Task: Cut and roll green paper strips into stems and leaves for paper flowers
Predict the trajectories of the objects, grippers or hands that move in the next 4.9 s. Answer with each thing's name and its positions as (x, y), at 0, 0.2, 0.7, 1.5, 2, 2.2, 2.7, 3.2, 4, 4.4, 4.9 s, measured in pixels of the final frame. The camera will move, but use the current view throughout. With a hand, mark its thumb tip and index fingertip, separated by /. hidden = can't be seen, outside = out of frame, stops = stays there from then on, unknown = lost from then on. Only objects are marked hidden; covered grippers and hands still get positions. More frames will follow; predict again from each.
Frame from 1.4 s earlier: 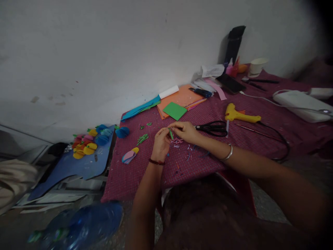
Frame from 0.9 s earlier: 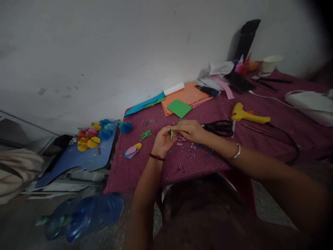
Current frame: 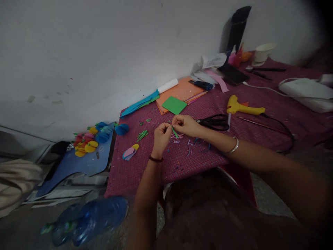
green paper strip: (174, 131) (175, 132) (175, 135) (173, 138) (175, 134) (175, 134) (179, 131) (176, 128) (176, 130) (173, 131) (171, 133)
left hand: (172, 127)/(171, 131) (172, 128)/(172, 131) (173, 131)/(171, 132) (172, 134)/(172, 135) (176, 132)/(174, 132) (177, 133)/(174, 132) (175, 132)/(174, 134) (172, 131)/(172, 133) (174, 127)/(174, 129) (173, 129)/(172, 130) (171, 128)/(170, 133)
right hand: (174, 127)/(174, 127) (175, 127)/(174, 128) (175, 129)/(174, 130) (177, 132)/(176, 133) (177, 130)/(176, 130) (178, 132)/(178, 132) (178, 133)/(179, 132) (176, 128)/(175, 129) (174, 125)/(175, 126) (176, 128)/(172, 129) (174, 129)/(172, 130)

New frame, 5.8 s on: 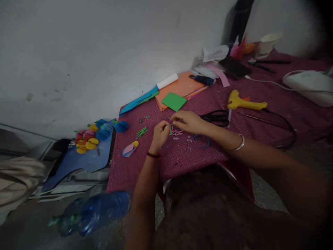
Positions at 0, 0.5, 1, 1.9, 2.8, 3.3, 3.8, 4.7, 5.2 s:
green paper strip: (170, 128) (174, 119) (174, 127) (170, 128) (174, 129) (174, 127) (170, 125) (172, 127) (171, 129)

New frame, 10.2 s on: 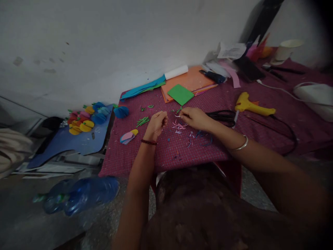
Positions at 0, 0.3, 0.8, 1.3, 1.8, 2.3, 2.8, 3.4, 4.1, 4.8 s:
thin wooden stick: (178, 116) (184, 115) (184, 114) (187, 110) (187, 110) (188, 109) (186, 110) (186, 111) (183, 116) (183, 115)
left hand: (167, 113)/(165, 119) (168, 108)/(167, 118) (179, 114)/(174, 124) (179, 115)/(176, 120) (183, 119)/(176, 120) (180, 117)/(178, 120) (182, 117)/(177, 120) (178, 119)/(176, 122) (182, 121)/(178, 124) (178, 121)/(175, 123)
right hand: (182, 117)/(181, 120) (179, 117)/(182, 118) (175, 120)/(178, 119) (177, 115)/(183, 116) (177, 111)/(184, 117) (177, 113)/(184, 116) (176, 114)/(182, 117) (177, 116)/(183, 119) (175, 123)/(182, 122) (177, 118)/(180, 120)

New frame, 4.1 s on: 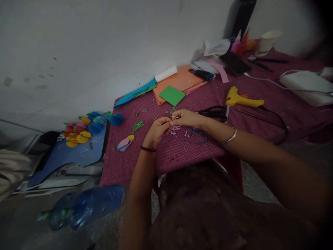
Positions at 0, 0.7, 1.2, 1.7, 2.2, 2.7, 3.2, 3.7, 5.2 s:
thin wooden stick: (175, 117) (175, 117) (178, 106) (178, 106) (183, 104) (186, 101) (184, 100) (188, 97) (174, 107)
left hand: (175, 122)/(172, 125) (171, 122)/(169, 125) (146, 107)/(145, 110) (139, 111)/(137, 104) (182, 134)/(184, 133) (179, 129)/(182, 129) (159, 114)/(164, 124) (172, 113)/(173, 112) (132, 118)/(133, 120)
right hand: (168, 125)/(175, 123) (169, 120)/(173, 122) (173, 110)/(179, 113) (176, 109)/(176, 109) (183, 102)/(182, 105) (186, 98)/(187, 104) (183, 100)/(185, 103) (185, 99)/(188, 101) (172, 109)/(175, 111)

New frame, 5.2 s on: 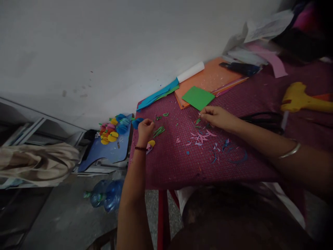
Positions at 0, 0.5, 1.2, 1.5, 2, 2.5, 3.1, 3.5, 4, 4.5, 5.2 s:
thin wooden stick: (201, 114) (197, 124) (205, 121) (199, 121) (195, 125) hidden hidden hidden hidden hidden hidden
left hand: (154, 124)/(155, 125) (193, 129)/(191, 130) (190, 132)/(190, 133) (191, 131)/(191, 132) (192, 130)/(192, 132) (196, 128)/(194, 131) (194, 130)/(190, 131) (191, 129)/(189, 131) (192, 130)/(189, 131) (194, 130)/(192, 132) (195, 133)/(191, 134)
right hand: (198, 116)/(202, 119) (197, 127)/(199, 126) (198, 122)/(202, 126) (197, 123)/(195, 121) (194, 128)/(193, 126) (195, 127)/(192, 125) (197, 128)/(189, 127) (197, 130)/(187, 128) (196, 129)/(188, 128) (196, 129)/(195, 129) (198, 131)/(195, 133)

